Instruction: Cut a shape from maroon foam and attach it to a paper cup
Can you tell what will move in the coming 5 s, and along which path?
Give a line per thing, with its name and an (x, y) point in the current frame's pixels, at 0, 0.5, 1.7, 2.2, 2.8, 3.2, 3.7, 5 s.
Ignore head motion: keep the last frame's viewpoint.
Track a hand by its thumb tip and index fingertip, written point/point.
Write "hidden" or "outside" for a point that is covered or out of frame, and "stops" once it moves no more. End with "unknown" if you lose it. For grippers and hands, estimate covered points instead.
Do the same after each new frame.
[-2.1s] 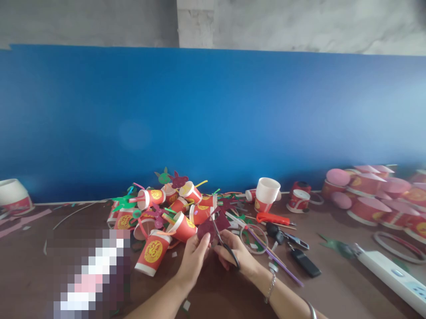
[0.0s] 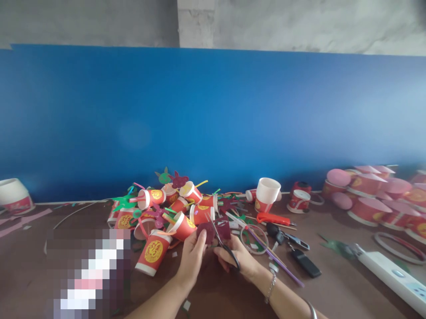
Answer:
black-handled scissors: (222, 245) (222, 245) (222, 244) (222, 245) (222, 245) (223, 246) (230, 231) (229, 235)
left hand: (207, 231)/(211, 239) (206, 230)/(209, 238) (206, 230)/(210, 239) (205, 229)/(207, 238) (203, 229)/(206, 239) (203, 229)/(207, 236) (201, 228)/(201, 231) (216, 237)/(217, 242)
right hand: (211, 251)/(215, 252) (212, 249)/(213, 243) (214, 250)/(211, 240) (214, 250)/(212, 245) (214, 252)/(212, 249) (214, 253)/(218, 255) (223, 234)/(222, 237) (218, 239)/(221, 242)

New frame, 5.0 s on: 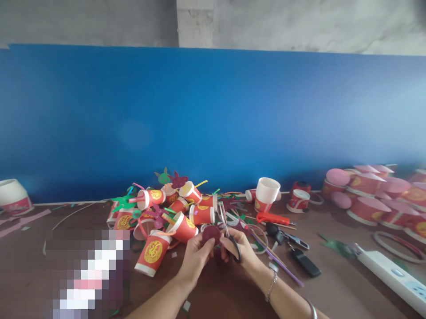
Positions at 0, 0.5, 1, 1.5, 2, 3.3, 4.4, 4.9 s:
black-handled scissors: (228, 235) (223, 241) (222, 243) (223, 244) (222, 244) (223, 244) (228, 233) (229, 233)
maroon foam piece: (212, 236) (206, 232) (206, 232) (206, 232) (205, 232) (204, 231) (214, 231) (215, 233)
left hand: (216, 237)/(217, 242) (207, 231)/(206, 239) (207, 231)/(206, 240) (207, 231)/(206, 240) (207, 231)/(206, 239) (204, 231)/(204, 237) (217, 238)/(215, 243) (210, 234)/(207, 243)
right hand: (218, 239)/(221, 242) (213, 248)/(216, 250) (211, 250)/(214, 254) (210, 250)/(216, 255) (211, 250)/(216, 256) (212, 250)/(219, 258) (220, 237)/(222, 244) (220, 237)/(224, 243)

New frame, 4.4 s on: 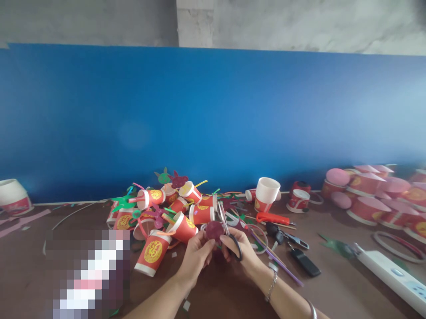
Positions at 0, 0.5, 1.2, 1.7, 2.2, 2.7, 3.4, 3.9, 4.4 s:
black-handled scissors: (228, 233) (229, 233) (224, 240) (224, 242) (224, 243) (225, 243) (229, 233) (239, 228) (240, 222)
maroon foam piece: (214, 231) (215, 233) (209, 231) (208, 233) (207, 234) (206, 233) (213, 233) (212, 246) (227, 277)
left hand: (217, 238)/(215, 243) (210, 234)/(207, 243) (207, 230)/(207, 240) (206, 232)/(205, 240) (206, 233)/(205, 239) (205, 233)/(203, 240) (213, 236)/(212, 246) (204, 237)/(203, 248) (209, 260)/(215, 258)
right hand: (220, 237)/(222, 244) (220, 237)/(224, 243) (214, 247)/(216, 249) (214, 250)/(216, 252) (215, 249)/(219, 254) (214, 250)/(221, 258) (222, 235)/(224, 242) (228, 225)/(233, 224) (233, 221)/(241, 224)

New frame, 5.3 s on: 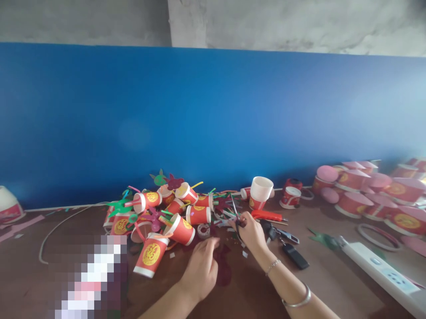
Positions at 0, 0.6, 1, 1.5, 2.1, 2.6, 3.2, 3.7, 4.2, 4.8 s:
red paper cup with green and purple stems: (198, 214) (198, 214) (198, 214) (198, 214) (200, 212) (209, 215) (207, 230) (213, 243) (209, 241) (206, 240)
left hand: (208, 260)/(220, 241) (212, 263)/(224, 245) (214, 260)/(225, 253) (212, 254)/(222, 252) (206, 247)/(214, 245) (198, 228)/(199, 216) (206, 236)/(199, 216) (211, 247)/(204, 219) (197, 229)/(203, 229) (198, 229)/(203, 229)
right hand: (235, 223)/(241, 225) (232, 226)/(240, 232) (234, 228)/(242, 229) (234, 223)/(233, 221) (217, 218)/(207, 203) (212, 230)/(208, 217) (220, 245)/(230, 258) (218, 219)/(217, 224) (220, 216)/(219, 220) (212, 244)/(207, 220)

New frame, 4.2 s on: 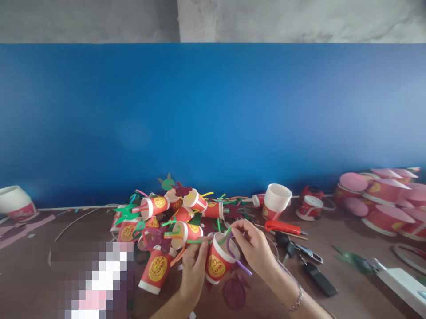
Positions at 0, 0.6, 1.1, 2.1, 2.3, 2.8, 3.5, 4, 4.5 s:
left hand: (207, 242)/(213, 240) (209, 242)/(213, 241) (211, 242)/(216, 241) (212, 243)/(216, 245) (211, 243)/(215, 245) (207, 241)/(212, 248) (204, 240)/(206, 253) (222, 258)/(220, 235) (229, 263)/(212, 227)
right hand: (233, 229)/(231, 232) (223, 259)/(217, 232) (224, 251)/(215, 234) (226, 246)/(216, 230) (225, 247)/(214, 232) (225, 249)/(215, 233) (225, 250)/(214, 235) (227, 247)/(219, 226) (224, 240)/(222, 241)

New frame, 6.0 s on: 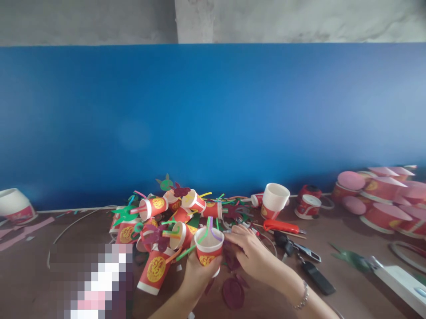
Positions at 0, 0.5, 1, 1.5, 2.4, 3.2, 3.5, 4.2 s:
red paper cup with green and purple stems: (210, 251) (211, 252) (221, 262) (223, 265) (219, 266) (223, 268) (216, 253) (210, 224)
left hand: (220, 254)/(216, 247) (223, 257)/(220, 250) (233, 283)/(232, 253) (235, 284)/(232, 258) (232, 285)/(223, 246) (236, 292)/(227, 250) (231, 271)/(225, 248) (220, 265)/(224, 269)
right hand: (239, 246)/(220, 244) (239, 240)/(228, 241) (223, 243)/(225, 252) (223, 243)/(225, 252) (227, 260)/(219, 263) (224, 265)/(229, 272) (221, 263)/(219, 246) (210, 223)/(215, 213)

